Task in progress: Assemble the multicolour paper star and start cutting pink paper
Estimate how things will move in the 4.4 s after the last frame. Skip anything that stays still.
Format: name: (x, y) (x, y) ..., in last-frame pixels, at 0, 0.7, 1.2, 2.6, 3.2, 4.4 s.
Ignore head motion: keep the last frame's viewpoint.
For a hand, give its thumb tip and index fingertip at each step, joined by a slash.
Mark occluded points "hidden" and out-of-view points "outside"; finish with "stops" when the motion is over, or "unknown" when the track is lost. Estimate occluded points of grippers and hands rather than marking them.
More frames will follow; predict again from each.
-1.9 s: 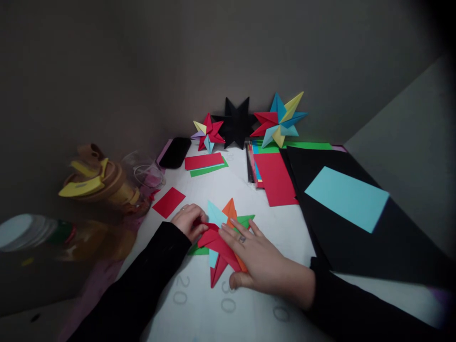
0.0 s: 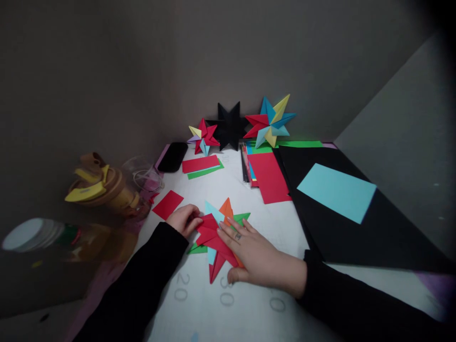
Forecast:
left hand: (201, 220)/(199, 219) (201, 222)/(201, 220) (208, 223)/(204, 221) (205, 224)/(203, 215) (207, 226)/(204, 220) (210, 225)/(204, 220)

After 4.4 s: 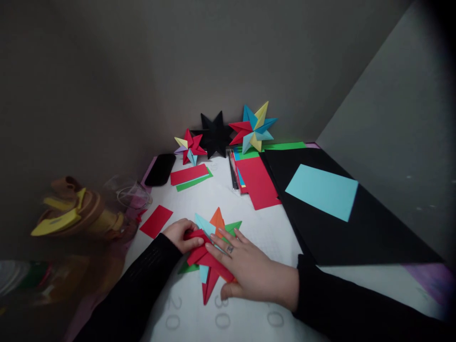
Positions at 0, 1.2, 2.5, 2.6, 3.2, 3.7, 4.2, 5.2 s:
multicolour paper star with red, orange, green and light blue points: (214, 252) (214, 252) (217, 250) (217, 249) (215, 252) (217, 252) (216, 250) (211, 262)
left hand: (202, 239)/(195, 234) (207, 266)/(211, 251) (202, 270)/(215, 244) (201, 267)/(215, 243) (202, 264)/(215, 244) (202, 262)/(215, 243) (204, 260)/(217, 241) (182, 255)/(174, 246)
right hand: (217, 304)/(206, 244) (220, 309)/(213, 234) (242, 230)/(241, 211) (249, 225)/(246, 224) (241, 223)/(237, 239) (226, 232)/(233, 251) (228, 230)/(228, 244) (226, 264)/(215, 255)

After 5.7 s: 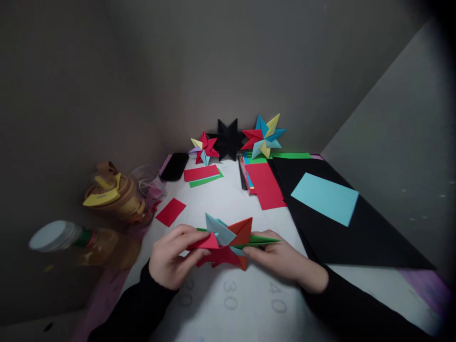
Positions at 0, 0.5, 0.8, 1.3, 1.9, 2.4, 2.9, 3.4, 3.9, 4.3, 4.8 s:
left hand: (203, 245)/(210, 236) (203, 246)/(202, 231) (203, 247)/(208, 240) (199, 245)/(205, 239) (202, 241)/(199, 246) (208, 228)/(198, 240) (204, 226)/(202, 230) (199, 245)/(203, 238) (200, 245)/(204, 237) (201, 246)/(206, 237) (204, 234)/(202, 233)
right hand: (244, 250)/(236, 253) (244, 252)/(234, 252) (243, 250)/(233, 252) (241, 253)/(230, 253) (241, 255)/(232, 256) (234, 247)/(228, 233) (230, 271)/(221, 238) (231, 271)/(223, 235) (232, 278)/(220, 239) (230, 282)/(219, 236) (230, 282)/(219, 239)

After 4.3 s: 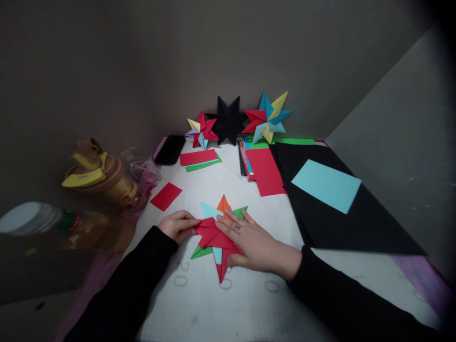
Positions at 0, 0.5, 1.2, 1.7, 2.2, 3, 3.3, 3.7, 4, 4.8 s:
left hand: (196, 230)/(202, 221) (200, 219)/(197, 218) (205, 218)/(200, 218) (193, 219)/(188, 224) (193, 217)/(187, 224) (187, 213)/(189, 215) (232, 268)/(224, 226) (210, 245)/(204, 218) (210, 229)/(212, 205) (224, 241)/(227, 224)

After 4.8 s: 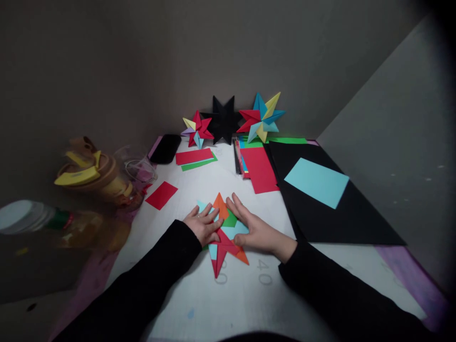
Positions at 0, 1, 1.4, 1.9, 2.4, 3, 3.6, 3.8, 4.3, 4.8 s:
left hand: (220, 238)/(222, 221) (222, 244)/(224, 219) (226, 246)/(215, 204) (205, 273)/(200, 236) (190, 275)/(181, 244) (193, 264)/(187, 251) (213, 233)/(217, 220) (205, 220)/(209, 203) (194, 207)/(204, 196) (196, 226)/(212, 215)
right hand: (230, 241)/(234, 194) (217, 258)/(214, 214) (220, 247)/(214, 217) (221, 249)/(213, 223) (225, 244)/(213, 225) (227, 245)/(214, 225) (250, 291)/(241, 271) (233, 303)/(228, 255) (209, 281)/(217, 256) (238, 233)/(225, 228)

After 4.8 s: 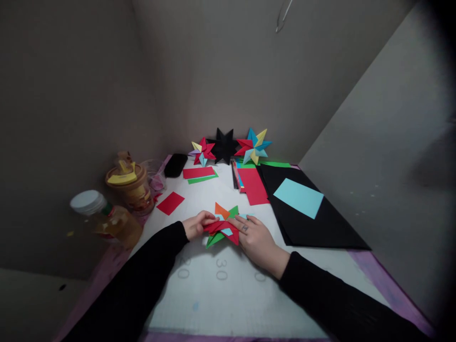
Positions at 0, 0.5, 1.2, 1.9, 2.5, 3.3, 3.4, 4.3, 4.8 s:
multicolour paper star with red, orange, green and light blue points: (223, 226) (225, 223) (214, 205) (220, 220) (221, 222) (217, 206) (218, 205) (210, 205) (221, 218)
left hand: (206, 221)/(216, 219) (220, 231)/(224, 217) (209, 211)/(209, 205) (215, 227)/(219, 219) (214, 226)/(218, 219) (214, 213)/(212, 209) (214, 214)/(212, 210) (206, 214)/(206, 209) (202, 221)/(212, 212)
right hand: (238, 233)/(227, 229) (239, 226)/(228, 226) (246, 196)/(232, 193) (235, 220)/(224, 213) (250, 199)/(225, 211) (233, 216)/(228, 211) (233, 217)/(226, 212) (233, 215)/(228, 198) (234, 216)/(256, 186)

